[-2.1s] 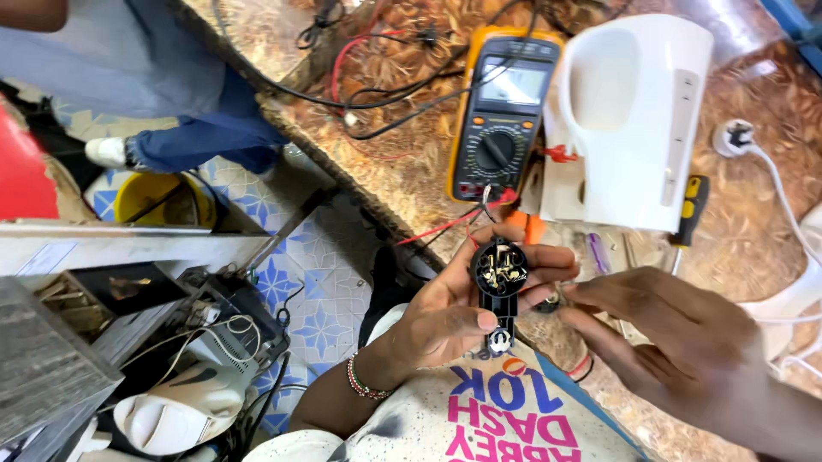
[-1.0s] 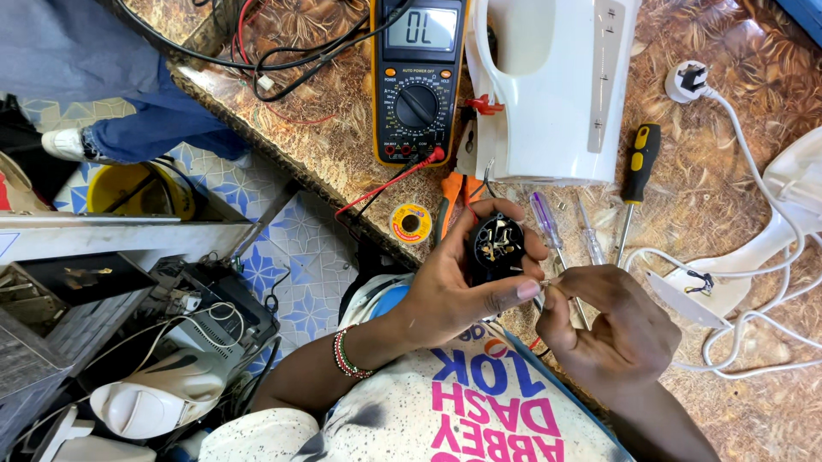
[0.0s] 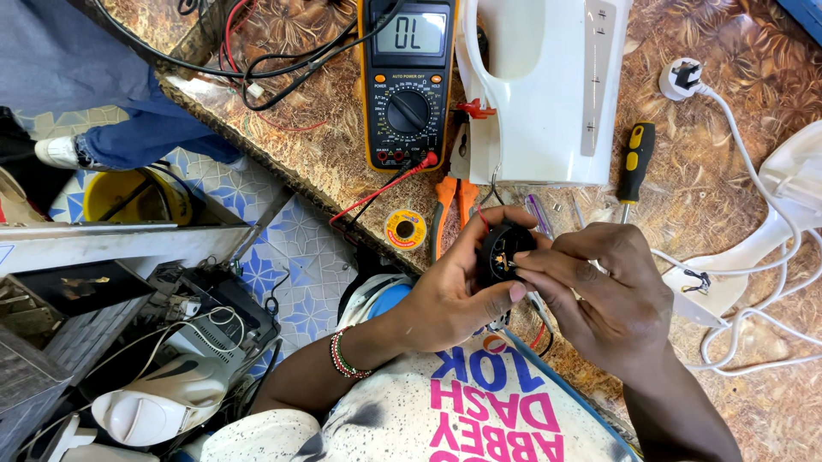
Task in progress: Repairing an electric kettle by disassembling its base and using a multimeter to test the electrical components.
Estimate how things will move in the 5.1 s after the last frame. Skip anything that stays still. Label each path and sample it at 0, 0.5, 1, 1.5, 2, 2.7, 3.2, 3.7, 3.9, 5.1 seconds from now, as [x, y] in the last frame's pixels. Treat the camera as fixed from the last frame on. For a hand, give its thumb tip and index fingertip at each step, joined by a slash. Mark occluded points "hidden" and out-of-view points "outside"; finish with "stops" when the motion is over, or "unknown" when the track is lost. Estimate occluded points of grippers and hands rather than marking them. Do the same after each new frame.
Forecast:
black kettle connector housing: [505, 261] [506, 261] [510, 263] [508, 268] [500, 261] hidden hidden [438, 229] [440, 237] [457, 240]
round black connector cover: [488, 264] [488, 264] [488, 264] [488, 264] [488, 264] [488, 264] [488, 264] [488, 264] [488, 264] [512, 249]
thin metal pin: [511, 263] [511, 263] [524, 262] [536, 260] [548, 259] hidden hidden hidden hidden [480, 252]
left hand: [523, 288]/[530, 223] [524, 290]/[532, 223] [521, 295]/[538, 228] [509, 275]/[538, 230] [493, 274]/[528, 235] [483, 263]/[510, 210] [481, 262]/[513, 216] [440, 234]/[459, 201] [442, 241]/[464, 209] [463, 252]/[485, 220]
right hand: [530, 270]/[528, 251] [527, 272]/[527, 256] [527, 276]/[531, 263] [532, 282]/[520, 265] [574, 266]/[576, 252] [497, 246]/[474, 228] [486, 247]/[472, 235] [496, 238]/[489, 229] [491, 235]/[485, 226] [516, 264]/[499, 237]

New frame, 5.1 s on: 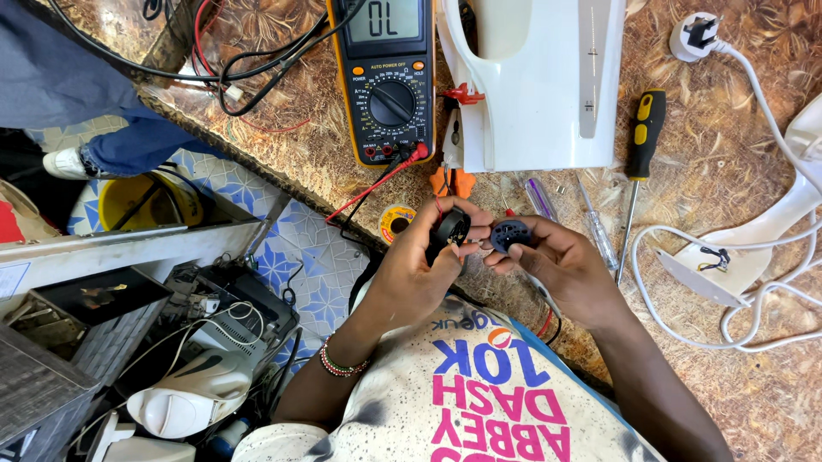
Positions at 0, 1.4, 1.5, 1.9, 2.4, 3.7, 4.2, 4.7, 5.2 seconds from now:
black kettle connector housing: [448, 234] [444, 229] [450, 236] [457, 238] [465, 248] [470, 256] [468, 274] [467, 253] [439, 231]
round black connector cover: [510, 236] [530, 237] [536, 239] [511, 233] [519, 244] [509, 261] [478, 265] [546, 238] [582, 221]
thin metal pin: [477, 241] hidden hidden hidden [491, 264] [490, 276] hidden hidden hidden
left hand: [454, 245]/[476, 211] [449, 234]/[469, 203] [457, 239]/[479, 207] [461, 243]/[484, 204] [468, 252]/[495, 214] [466, 271]/[506, 223] [459, 246]/[497, 222] [465, 254]/[496, 226] [437, 232]/[460, 201]
right hand: [514, 252]/[496, 224] [535, 248]/[539, 227] [535, 253]/[544, 231] [511, 258]/[519, 238] [516, 263]/[536, 212] [509, 279]/[518, 227] [481, 286]/[486, 238] [536, 261]/[567, 209] [583, 246]/[584, 201]

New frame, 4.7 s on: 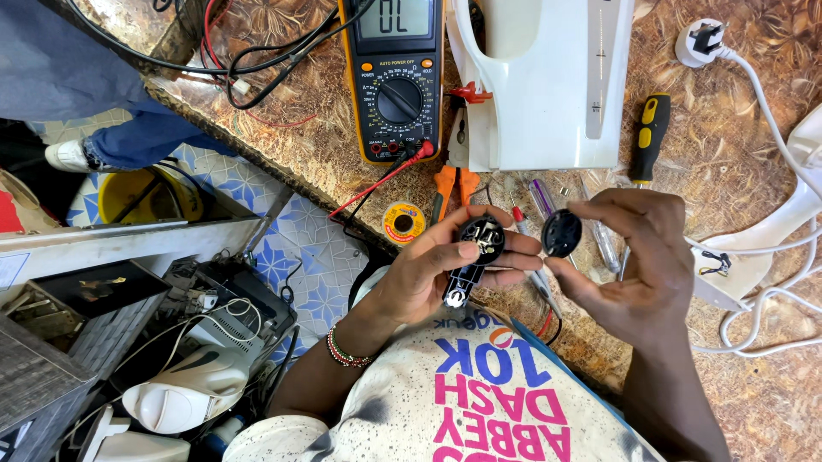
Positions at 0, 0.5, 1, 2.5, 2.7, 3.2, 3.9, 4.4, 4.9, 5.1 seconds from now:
black kettle connector housing: [477, 249] [449, 227] [466, 230] [467, 223] [470, 222] [468, 225] [467, 227] [468, 227] [462, 223] [458, 222]
round black connector cover: [561, 234] [591, 222] [523, 248] [516, 242] [517, 243] [516, 242] [513, 244] [513, 246] [511, 245] [505, 239]
left hand: [475, 250]/[506, 224] [447, 228]/[470, 198] [501, 257]/[490, 208] [496, 246]/[485, 198] [503, 247]/[492, 199] [501, 247]/[495, 204] [505, 250]/[495, 202] [505, 249]/[496, 202] [503, 247]/[488, 199] [493, 243]/[479, 199]
right hand: [545, 260]/[577, 208] [590, 246]/[592, 202] [515, 278]/[535, 222] [537, 260]/[540, 256] [530, 256]/[532, 249] [531, 261]/[529, 256] [529, 250]/[519, 244] [522, 253]/[526, 245] [529, 251]/[534, 239] [545, 255]/[547, 242]

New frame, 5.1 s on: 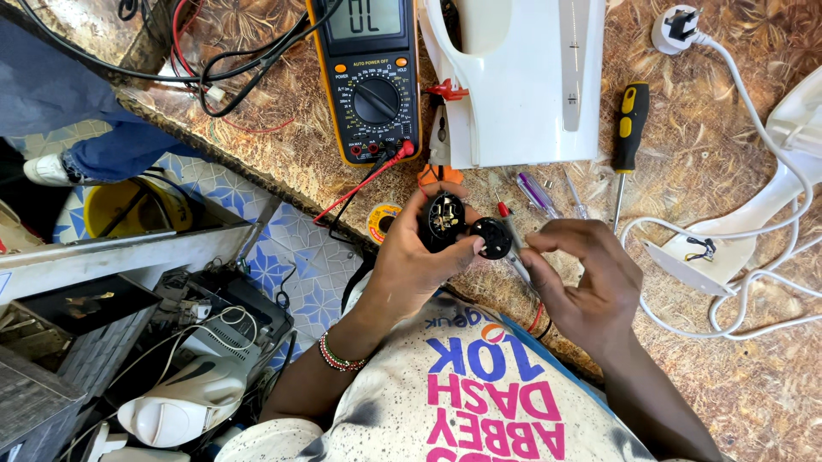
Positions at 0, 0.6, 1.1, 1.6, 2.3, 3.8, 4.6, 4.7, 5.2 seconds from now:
black kettle connector housing: [442, 222] [435, 225] [464, 240] [467, 240] [472, 236] [466, 247] [449, 251] [427, 241] [418, 236]
round black connector cover: [489, 237] [485, 226] [496, 226] [490, 228] [494, 225] [480, 241] [455, 238] [431, 230] [421, 223]
left hand: [477, 241]/[462, 198] [471, 237]/[450, 192] [501, 274]/[488, 201] [497, 276]/[491, 202] [500, 275]/[494, 197] [477, 263]/[507, 217] [462, 241]/[485, 226] [437, 233]/[459, 220] [425, 227]/[443, 205]
right hand: [528, 251]/[530, 238] [485, 246]/[482, 247] [518, 230]/[508, 228] [508, 231]/[503, 227] [506, 233]/[509, 222] [482, 269]/[496, 249] [524, 268]/[554, 217] [570, 233]/[583, 213] [518, 237]/[520, 229]

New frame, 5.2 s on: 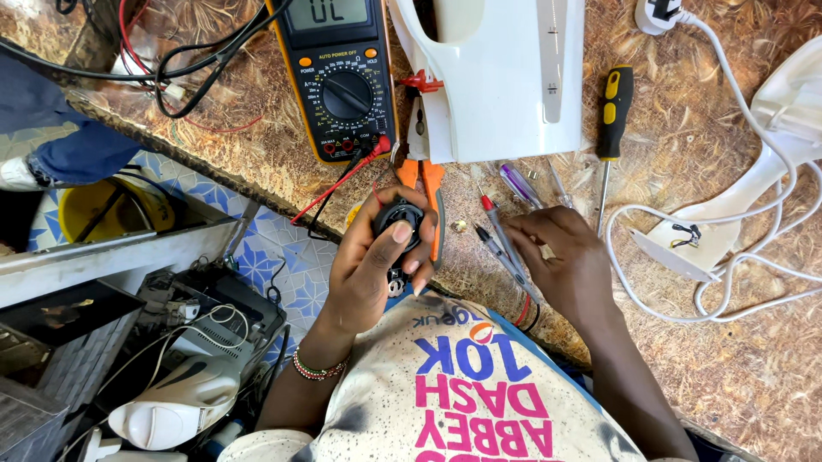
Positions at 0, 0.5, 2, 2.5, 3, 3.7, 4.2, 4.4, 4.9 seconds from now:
black kettle connector housing: [398, 237] [401, 238] [452, 262] [456, 251] [458, 248] [462, 248] [459, 245] [450, 248] [430, 245]
round black connector cover: [401, 223] [404, 225] [465, 245] [469, 242] [471, 242] [473, 244] [472, 241] [458, 245] [440, 240]
purple-handled screwdriver: [530, 195] [530, 195] [530, 195] [530, 195] [530, 195] [530, 195] [530, 195] [530, 195] [623, 225]
small metal washer with screw: [459, 226] hidden [474, 244] [478, 247] [481, 249] [481, 253] [469, 249] [463, 248] [450, 244]
left hand: [404, 228]/[423, 203] [406, 226]/[427, 203] [457, 246]/[483, 229] [461, 250]/[487, 222] [460, 254]/[488, 226] [464, 257]/[492, 228] [468, 251]/[496, 232] [458, 247]/[486, 232] [441, 251]/[463, 231]
right hand: [503, 230]/[505, 222] [465, 235]/[460, 228] [475, 250]/[475, 252] [491, 254]/[487, 246] [491, 254]/[486, 234] [492, 259]/[488, 248] [486, 270]/[486, 256] [552, 233]/[550, 214] [623, 237]/[639, 208]

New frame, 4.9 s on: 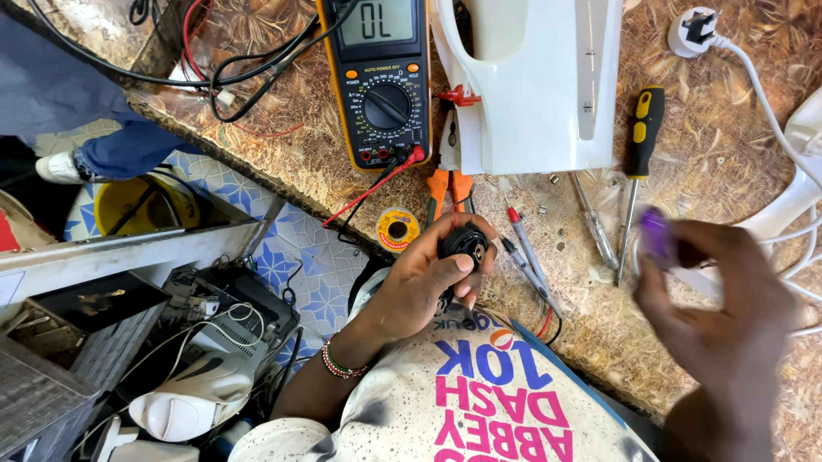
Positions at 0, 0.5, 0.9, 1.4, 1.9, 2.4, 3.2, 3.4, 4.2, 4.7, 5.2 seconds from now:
black kettle connector housing: [460, 252] [463, 248] [461, 247] [459, 246] [436, 247] [430, 248] [429, 245] [431, 245] [425, 243] [420, 243] [429, 242]
round black connector cover: [470, 248] [474, 246] [474, 247] [473, 246] [449, 242] [443, 244] [442, 241] [444, 240] [437, 239] [433, 238] [442, 238]
purple-handled screwdriver: [656, 240] [680, 319] [674, 321] [672, 325] [647, 302] [637, 299] [638, 297] [643, 298] [620, 290] [625, 302] [623, 293]
small metal washer with screw: [479, 252] [484, 254] [483, 252] [481, 251] [454, 246] [451, 246] hidden hidden hidden hidden hidden
left hand: [471, 258]/[491, 240] [473, 257]/[491, 240] [471, 262]/[490, 236] [470, 259]/[489, 233] [460, 257]/[464, 224] [456, 258]/[462, 228] [454, 255]/[461, 229] [458, 253]/[461, 226] [450, 253]/[453, 224] [447, 252]/[450, 223] [454, 252]/[460, 226]
right hand: [650, 254]/[667, 227] [780, 429]/[779, 335] [761, 366]/[747, 329] [766, 374]/[752, 342] [740, 313]/[736, 299] [777, 307]/[726, 302] [756, 327]/[713, 297] [736, 343]/[749, 296] [719, 300]/[677, 318] [697, 343]/[684, 324] [736, 320]/[699, 308]

